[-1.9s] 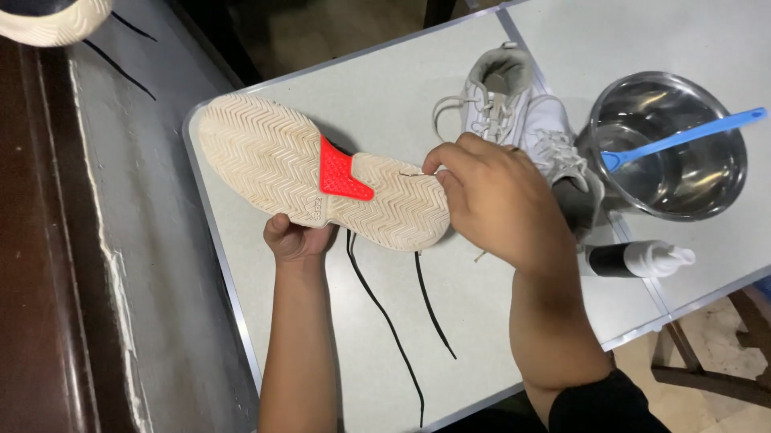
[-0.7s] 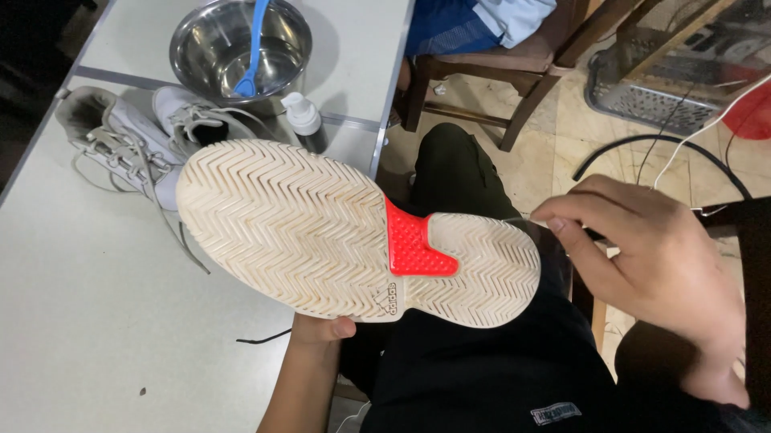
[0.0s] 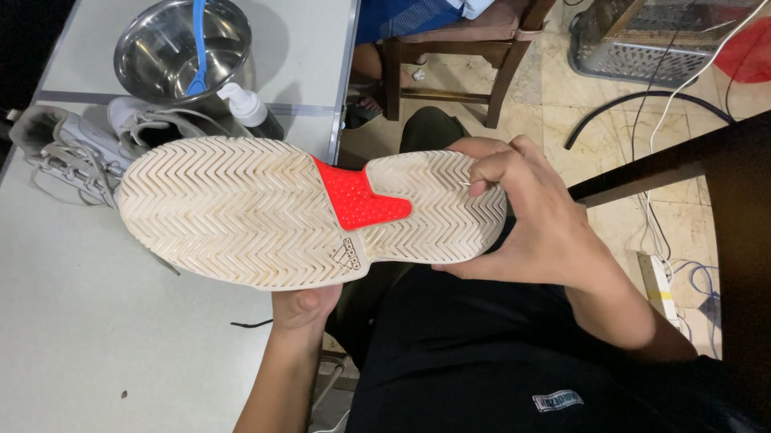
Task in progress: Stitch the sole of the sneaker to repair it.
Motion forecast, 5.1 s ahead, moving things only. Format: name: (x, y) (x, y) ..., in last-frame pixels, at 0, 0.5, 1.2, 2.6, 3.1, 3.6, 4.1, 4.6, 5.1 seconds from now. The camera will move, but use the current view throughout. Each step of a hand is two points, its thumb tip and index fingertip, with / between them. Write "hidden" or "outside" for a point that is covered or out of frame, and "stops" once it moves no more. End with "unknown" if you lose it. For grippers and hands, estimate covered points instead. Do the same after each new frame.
sneaker with cream and red sole: (316, 214) (381, 303) (370, 327) (366, 316) (366, 323) (366, 323) (369, 316) (365, 318) (346, 324)
thin metal needle tool: (472, 184) (501, 225) (443, 229) (386, 267) (400, 255) (403, 247) (404, 246) (409, 247) (405, 254)
left hand: (313, 219)/(331, 205) (349, 217)/(399, 208) (389, 230)/(436, 215) (405, 218)/(431, 239) (413, 229)/(433, 259) (413, 231)/(436, 258) (410, 228)/(432, 256) (395, 298)/(401, 243) (372, 309)/(390, 243)
right hand: (438, 266)/(479, 189) (474, 288)/(502, 230) (475, 342)/(462, 241) (406, 248)/(398, 257) (414, 238)/(415, 246) (416, 234)/(421, 241) (423, 235)/(414, 238) (426, 239)/(416, 241) (423, 246)/(411, 247)

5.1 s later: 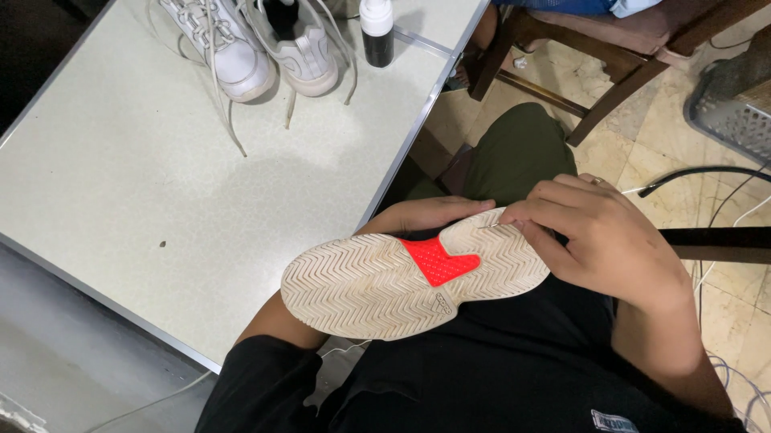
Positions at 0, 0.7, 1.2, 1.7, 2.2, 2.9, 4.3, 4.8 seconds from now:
left hand: (450, 268)/(487, 207) (492, 205)/(501, 236) (493, 205)/(498, 241) (492, 204)/(498, 237) (491, 204)/(498, 236) (492, 206)/(491, 239) (511, 218)/(512, 233) (492, 205)/(494, 234)

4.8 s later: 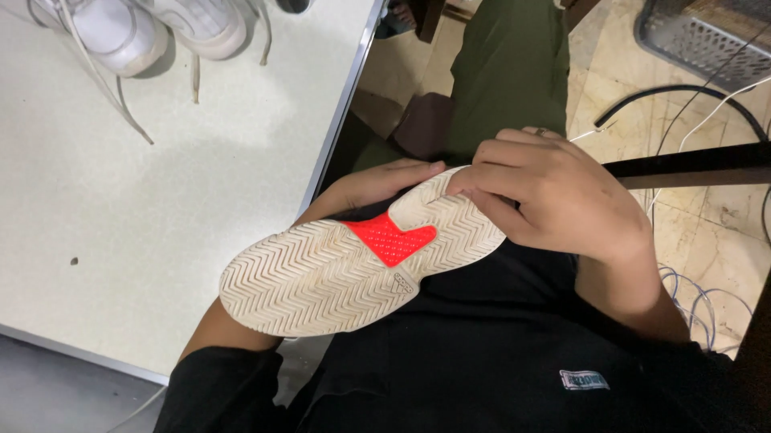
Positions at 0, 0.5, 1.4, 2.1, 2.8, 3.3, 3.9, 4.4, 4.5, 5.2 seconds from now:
right hand: (464, 187)/(455, 191) (464, 194)/(454, 194) (464, 188)/(453, 193) (464, 190)/(450, 195) (468, 188)/(451, 197) (464, 188)/(450, 199) (464, 189)/(450, 192) (473, 200)/(456, 198) stops

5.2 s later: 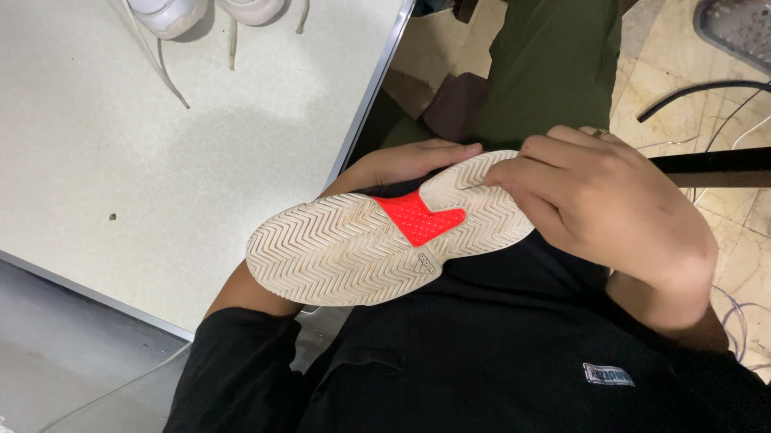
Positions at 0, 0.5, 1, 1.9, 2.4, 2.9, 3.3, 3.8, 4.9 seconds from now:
thin metal needle tool: (479, 185) (489, 190) (484, 202) (491, 190) (486, 197) (484, 199) (491, 188) (492, 191) (483, 191)
right hand: (508, 182)/(498, 180) (515, 187)/(507, 183) (512, 187)/(497, 193) (525, 163)/(505, 181) (516, 170)/(498, 188) (511, 175)/(494, 188) (519, 163)/(502, 181) (519, 167)/(505, 183) (513, 166)/(496, 181)

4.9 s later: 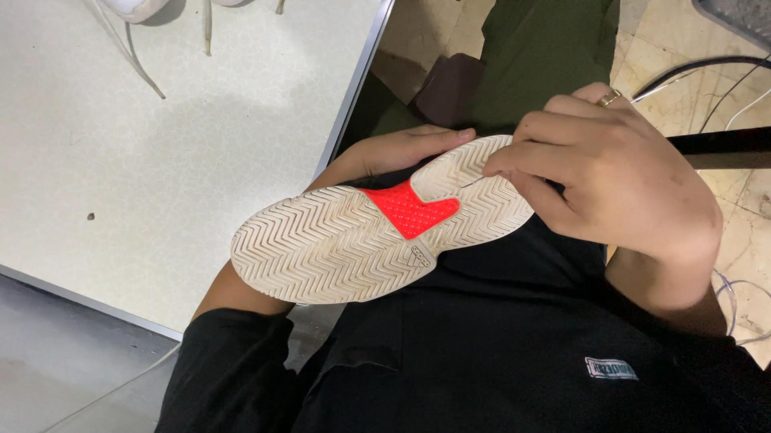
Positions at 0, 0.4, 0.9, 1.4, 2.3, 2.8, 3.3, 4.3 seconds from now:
right hand: (509, 152)/(491, 169) (503, 162)/(483, 176) (501, 172)/(485, 178) (498, 172)/(483, 181) (497, 160)/(486, 169) (501, 172)/(486, 174) (506, 174)/(493, 176) (498, 175)/(484, 181)

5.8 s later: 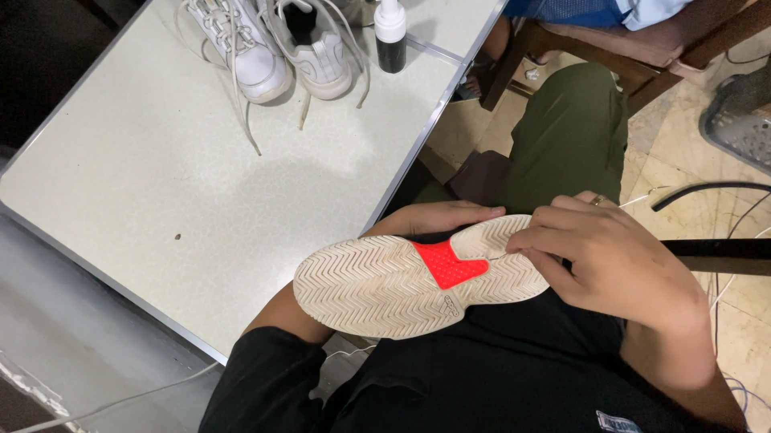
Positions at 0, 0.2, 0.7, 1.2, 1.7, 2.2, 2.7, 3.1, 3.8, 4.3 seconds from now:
thin metal needle tool: (504, 254) (507, 247) (507, 248) (505, 246) (496, 238) (502, 243) (500, 243) (497, 241) (490, 240) (489, 240)
left hand: (492, 229)/(500, 239) (466, 263)/(497, 218) (463, 277)/(497, 217) (462, 265)/(493, 214) (502, 208)/(506, 241) (501, 209)/(512, 238) (472, 254)/(501, 226) (468, 248)/(497, 214) (504, 211)/(505, 246) (504, 212)/(498, 248)
right hand: (522, 247)/(508, 250) (527, 242)/(517, 243) (530, 243)/(518, 245) (527, 239)/(517, 244) (520, 233)/(506, 235) (527, 238)/(514, 241) (526, 242)/(514, 244) (524, 237)/(507, 239) (521, 228)/(507, 238) (525, 220)/(513, 239)

